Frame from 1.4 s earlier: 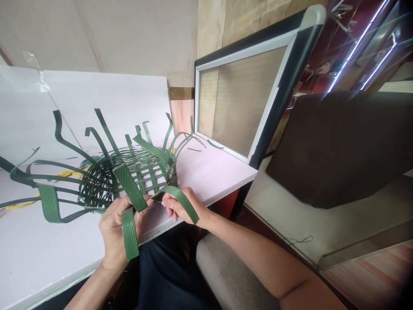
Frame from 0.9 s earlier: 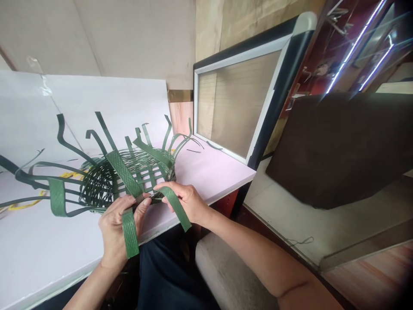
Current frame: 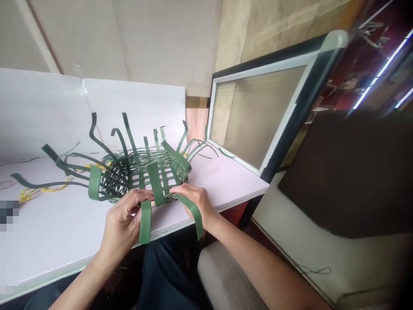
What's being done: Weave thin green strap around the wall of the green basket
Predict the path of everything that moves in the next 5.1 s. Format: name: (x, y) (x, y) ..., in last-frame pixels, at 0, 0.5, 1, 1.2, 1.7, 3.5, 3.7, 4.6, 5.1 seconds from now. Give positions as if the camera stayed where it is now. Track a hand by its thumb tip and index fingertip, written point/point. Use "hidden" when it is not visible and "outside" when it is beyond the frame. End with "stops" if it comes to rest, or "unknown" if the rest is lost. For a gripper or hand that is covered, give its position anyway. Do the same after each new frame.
left hand: (151, 204)/(156, 201) (123, 208)/(127, 201) (122, 193)/(122, 200) (119, 197)/(119, 195) (138, 196)/(141, 201) unknown
right hand: (178, 193)/(168, 195) (179, 192)/(170, 197) (176, 193)/(170, 199) (174, 192)/(171, 198) (171, 193)/(168, 199) stops

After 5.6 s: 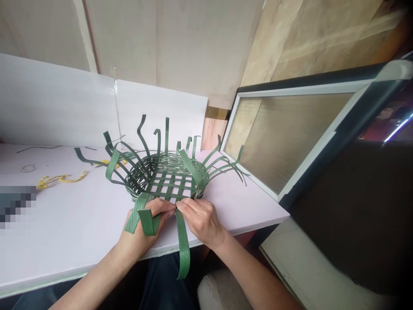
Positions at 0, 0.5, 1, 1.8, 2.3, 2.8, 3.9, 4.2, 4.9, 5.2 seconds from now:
left hand: (171, 210)/(175, 209) (171, 211)/(173, 212) (171, 212)/(173, 211) (169, 214)/(175, 210) (131, 201)/(133, 189) (119, 190)/(123, 186) unknown
right hand: (184, 207)/(176, 207) (193, 201)/(193, 197) (195, 196)/(194, 203) (185, 208)/(179, 206) (190, 208)/(177, 208) (192, 207)/(180, 210) (191, 204)/(182, 211) (190, 205)/(184, 212) (192, 205)/(185, 213) (193, 204)/(186, 211)

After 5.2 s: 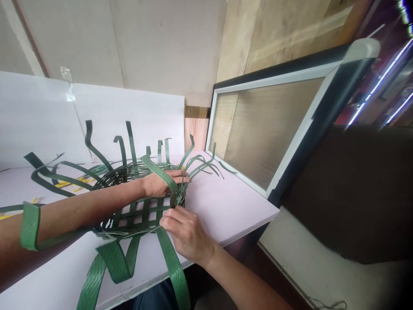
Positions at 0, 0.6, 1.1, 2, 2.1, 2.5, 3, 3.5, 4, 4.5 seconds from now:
green woven basket: (140, 201) (137, 201) (140, 201) (135, 201) (135, 202) (124, 204) (106, 210) (105, 212) (108, 211) (97, 213)
left hand: (171, 185)/(189, 181) (170, 184)/(186, 178) (156, 171)/(163, 161) (117, 177)/(128, 171) (73, 196)/(90, 189) (84, 255)/(95, 229) (84, 246)/(92, 228) (105, 228)/(98, 225) (99, 228)/(93, 229) (82, 271)/(74, 256)
right hand: (170, 223)/(161, 234) (171, 223)/(162, 234) (171, 222)/(161, 234) (170, 223)/(158, 234) (169, 224)/(157, 233) (157, 222)/(151, 231) (126, 229)/(127, 240) (128, 225)/(130, 236) (126, 226)/(130, 233) (129, 229)/(127, 236)

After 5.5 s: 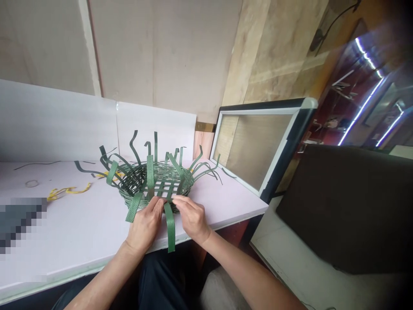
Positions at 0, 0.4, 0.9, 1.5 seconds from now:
green woven basket: (156, 185) (154, 186) (155, 184) (144, 188)
left hand: (159, 207)/(166, 205) (154, 207)/(162, 205) (143, 203)/(147, 203) (122, 199)/(125, 201)
right hand: (182, 204)/(172, 200) (190, 190)/(185, 182) (179, 193)/(176, 190) (159, 247)/(155, 252)

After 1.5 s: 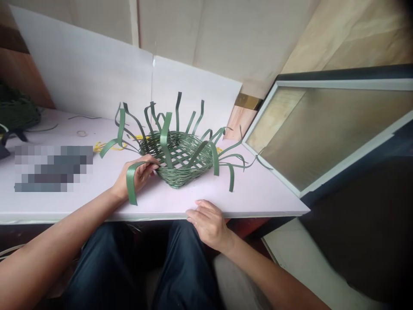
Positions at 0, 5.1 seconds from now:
right hand: (188, 219)/(183, 221) (271, 215)/(269, 233)

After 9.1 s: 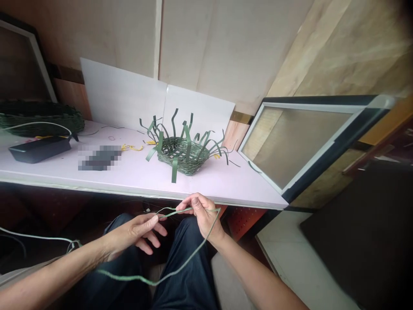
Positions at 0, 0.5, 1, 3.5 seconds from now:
long thin green strap: (177, 270) (131, 201) (154, 207) (163, 191)
left hand: (158, 215)/(164, 218) (66, 158)/(67, 164) (114, 176)/(120, 192) unknown
right hand: (193, 197)/(182, 205) (189, 217)/(183, 212) (164, 231)/(156, 233) (256, 202)/(259, 208)

